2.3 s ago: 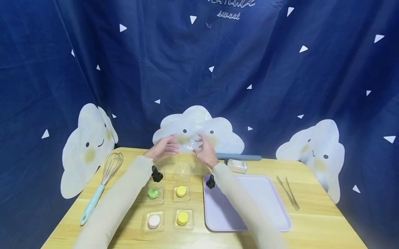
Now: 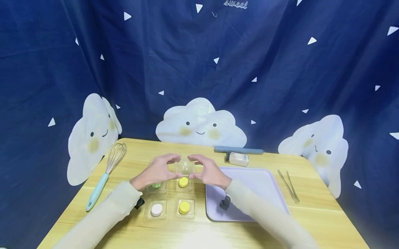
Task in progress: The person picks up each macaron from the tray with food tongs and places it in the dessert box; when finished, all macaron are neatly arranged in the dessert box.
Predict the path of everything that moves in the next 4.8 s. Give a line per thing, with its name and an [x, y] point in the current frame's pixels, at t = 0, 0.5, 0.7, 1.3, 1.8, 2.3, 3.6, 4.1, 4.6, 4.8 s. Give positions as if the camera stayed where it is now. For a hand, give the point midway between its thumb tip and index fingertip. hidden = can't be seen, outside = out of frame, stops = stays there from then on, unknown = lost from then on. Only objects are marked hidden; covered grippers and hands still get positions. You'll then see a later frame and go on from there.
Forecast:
clear plastic dome lid: [185, 166] [183, 178] stops
left hand: [181, 167] [179, 178] [179, 180] [179, 182] [179, 183] [179, 183] [148, 127] [152, 152] [155, 161] [156, 162]
right hand: [187, 168] [186, 177] [186, 179] [186, 181] [185, 182] [186, 182] [166, 132] [162, 153] [161, 160] [161, 161]

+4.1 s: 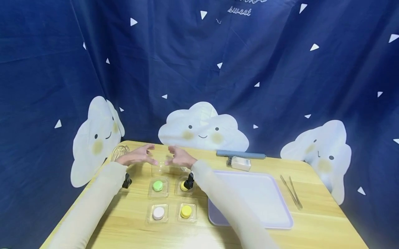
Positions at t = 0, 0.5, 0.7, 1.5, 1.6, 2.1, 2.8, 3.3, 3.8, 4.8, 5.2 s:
clear plastic dome lid: [160, 168] [161, 167] [161, 166] [161, 165] [162, 163] [170, 154] [168, 154] [163, 157] [166, 172] [159, 205] [155, 212]
left hand: [154, 154] [158, 164] [159, 165] [157, 166] [158, 165] [162, 146] [163, 155] [160, 157] [160, 172] [154, 206] [153, 215]
right hand: [165, 156] [163, 163] [163, 164] [163, 165] [164, 164] [172, 153] [173, 153] [168, 158] [167, 169] [158, 205] [156, 213]

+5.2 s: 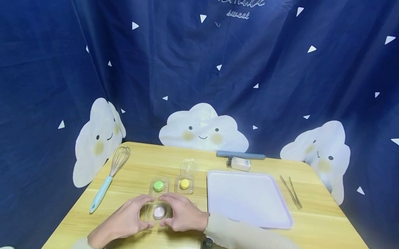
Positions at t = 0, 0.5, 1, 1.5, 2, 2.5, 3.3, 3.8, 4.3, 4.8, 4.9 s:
left hand: [153, 214] [155, 210] [156, 212] [154, 214] [154, 213] [152, 212] [149, 193] [156, 148] [175, 125] [181, 133] [182, 137]
right hand: [157, 213] [159, 210] [160, 211] [157, 213] [155, 212] [155, 211] [153, 197] [169, 153] [192, 126] [199, 135] [199, 139]

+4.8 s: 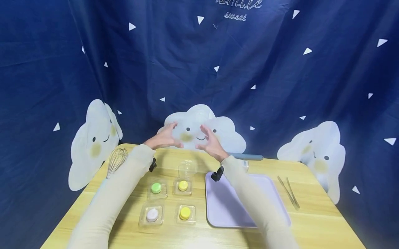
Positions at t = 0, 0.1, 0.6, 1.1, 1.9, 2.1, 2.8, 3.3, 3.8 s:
clear plastic dome lid: [186, 168] [186, 168] [186, 168] [186, 168] [187, 168] [187, 167] [189, 165] [190, 159] [191, 149]
left hand: [179, 134] [179, 138] [183, 154] [183, 162] [181, 166] [181, 167] [184, 165] [185, 162] [181, 145]
right hand: [197, 136] [197, 140] [195, 158] [190, 167] [189, 168] [189, 168] [189, 163] [188, 159] [191, 151]

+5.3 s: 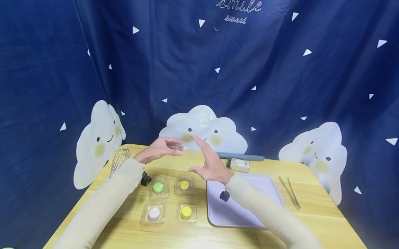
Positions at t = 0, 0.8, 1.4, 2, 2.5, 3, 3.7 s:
clear plastic dome lid: [190, 148] [194, 163] [191, 188] [187, 206] [186, 209] stops
left hand: [181, 149] [190, 163] [188, 188] [185, 206] [184, 211] stops
right hand: [189, 154] [193, 162] [192, 188] [189, 206] [188, 210] stops

